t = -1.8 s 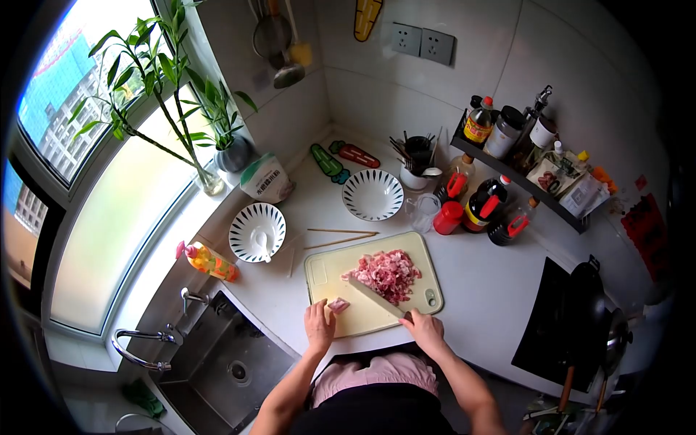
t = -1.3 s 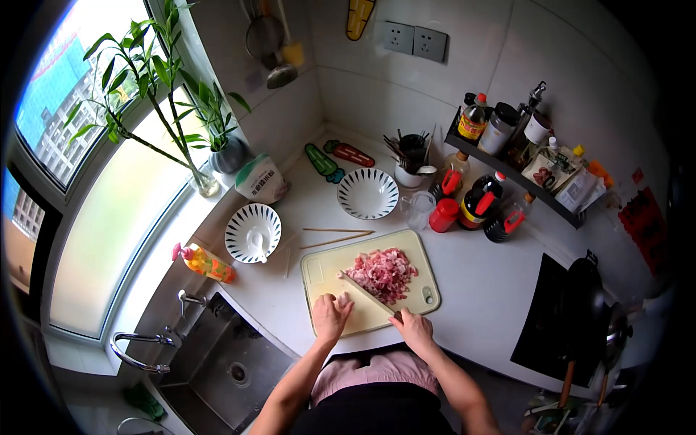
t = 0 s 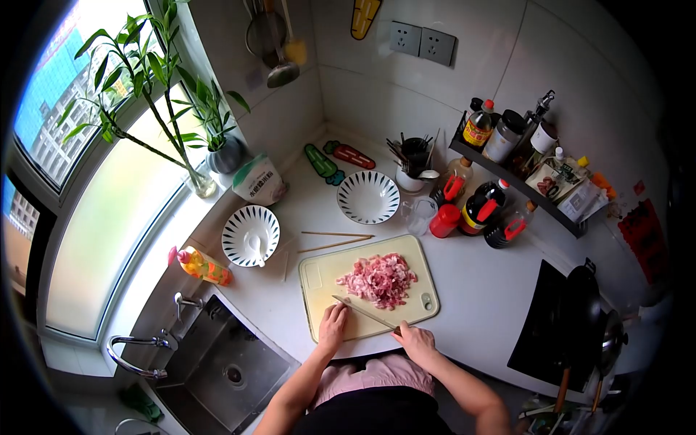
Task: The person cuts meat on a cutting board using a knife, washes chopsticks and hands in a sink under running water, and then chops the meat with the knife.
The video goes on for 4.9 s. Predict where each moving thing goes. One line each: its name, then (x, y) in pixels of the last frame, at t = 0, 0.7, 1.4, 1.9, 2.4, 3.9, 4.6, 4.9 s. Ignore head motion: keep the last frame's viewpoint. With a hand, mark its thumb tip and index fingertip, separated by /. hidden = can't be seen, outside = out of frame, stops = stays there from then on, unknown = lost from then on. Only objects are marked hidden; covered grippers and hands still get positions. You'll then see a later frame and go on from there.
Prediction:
kitchen knife: (368, 314) (345, 299) (360, 315) (367, 315) (363, 314) (357, 315) (330, 301) (365, 316)
right hand: (392, 335)/(404, 330) (367, 320)/(381, 314) (387, 337)/(399, 331) (392, 337)/(405, 330) (388, 334)/(400, 329) (381, 339)/(395, 334) (358, 324)/(371, 318) (389, 338)/(402, 332)

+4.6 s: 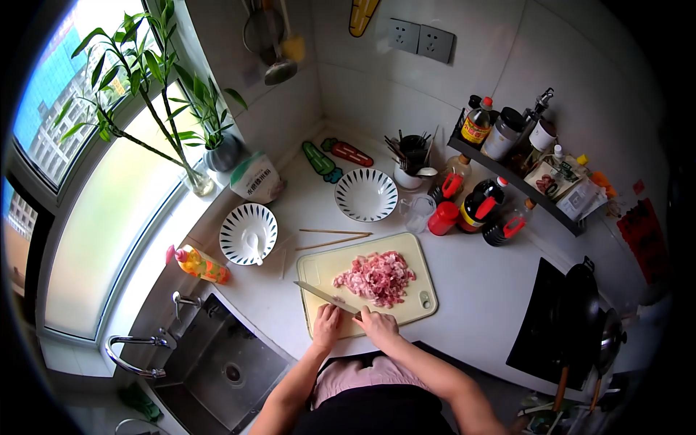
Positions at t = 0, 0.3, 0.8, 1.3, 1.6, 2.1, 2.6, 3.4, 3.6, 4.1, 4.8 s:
kitchen knife: (328, 299) (363, 314) (369, 307) (368, 306) (360, 308) (356, 312) (339, 305) (337, 306) (358, 310) (358, 306) (354, 315)
left hand: (341, 317)/(340, 307) (342, 318)/(342, 308) (326, 323)/(329, 312) (346, 308)/(340, 305) (337, 311)/(336, 306) (341, 319)/(344, 309) (339, 319)/(340, 307) (337, 321)/(339, 314) (340, 313)/(334, 309) (342, 315)/(339, 313) (337, 321)/(339, 313)
right hand: (357, 322)/(369, 316) (388, 336)/(400, 330) (392, 328)/(405, 323) (391, 329)/(404, 324) (387, 329)/(398, 321) (382, 333)/(395, 329) (365, 329)/(377, 322) (359, 329)/(372, 325) (370, 336)/(382, 333) (367, 334)/(379, 333) (370, 345)/(385, 344)

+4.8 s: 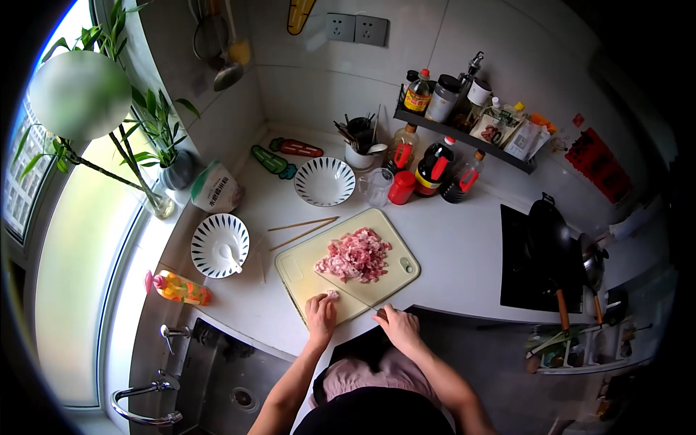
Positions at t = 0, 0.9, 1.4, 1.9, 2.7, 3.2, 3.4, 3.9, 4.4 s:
kitchen knife: (348, 293) (340, 296) (332, 294) (345, 281) (357, 301) (361, 301) (328, 291) (368, 291) (355, 305)
right hand: (372, 317)/(386, 312) (365, 318)/(376, 312) (356, 314)/(367, 306) (372, 301)/(383, 297) (386, 318)/(397, 311) (389, 318)/(400, 312) (357, 309)/(367, 303) (394, 309)/(404, 303) (382, 325)/(395, 320)

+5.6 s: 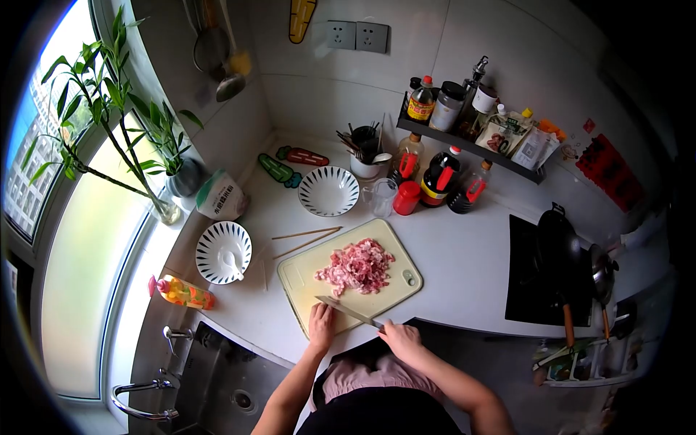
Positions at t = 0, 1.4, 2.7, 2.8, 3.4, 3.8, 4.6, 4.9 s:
kitchen knife: (350, 312) (335, 306) (347, 312) (349, 311) (355, 316) (320, 304) (347, 314) (350, 314)
right hand: (375, 332)/(388, 326) (361, 326)/(374, 322) (372, 331)/(386, 324) (374, 331)/(388, 324) (377, 332)/(389, 327) (345, 322)/(358, 316) (372, 332)/(387, 326) (377, 331)/(391, 324)

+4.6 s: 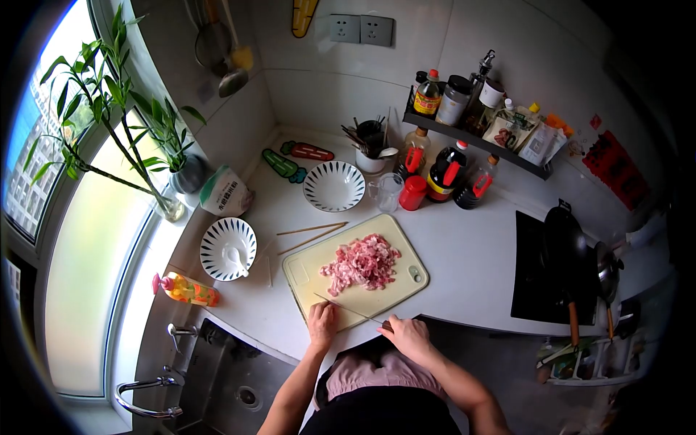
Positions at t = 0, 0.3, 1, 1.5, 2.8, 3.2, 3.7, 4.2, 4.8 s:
kitchen knife: (352, 311) (356, 311) (367, 302) (355, 304) (359, 299) (378, 306) (397, 302) (390, 247) (407, 242)
left hand: (333, 310)/(332, 306) (334, 311)/(334, 304) (334, 311)/(334, 302) (334, 308)/(333, 301) (327, 305)/(325, 301) (337, 287)/(334, 284) (336, 279)/(337, 271) (329, 286)/(331, 277) (330, 268)/(329, 264)
right hand: (378, 329)/(393, 323) (382, 328)/(396, 321) (394, 317)/(406, 312) (383, 326)/(399, 323) (389, 315)/(400, 309) (412, 324)/(419, 314) (422, 326)/(435, 323) (409, 272)/(420, 273) (424, 264)/(436, 265)

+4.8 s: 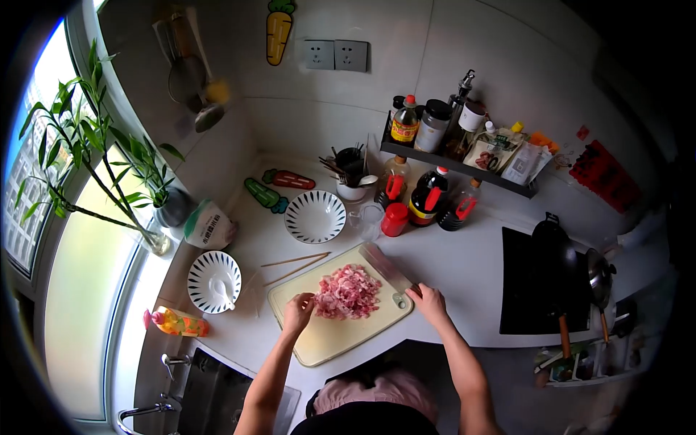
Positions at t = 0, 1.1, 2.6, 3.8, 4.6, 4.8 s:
pair of wooden chopsticks: (297, 264) (283, 267) (170, 420) (208, 419) (213, 412) (220, 416)
chrome gooseneck faucet: (133, 413) (133, 413) (139, 426) stops
left hand: (313, 300)/(313, 296) (299, 327)/(307, 326) (196, 424)/(202, 429) (201, 418)/(203, 410) (215, 408)/(222, 406) (215, 411)/(218, 411)
right hand: (407, 293)/(419, 292) (305, 261)/(301, 256) (167, 396)/(169, 396) (213, 421)/(222, 424) (222, 414)/(234, 418) (235, 397)/(239, 391)

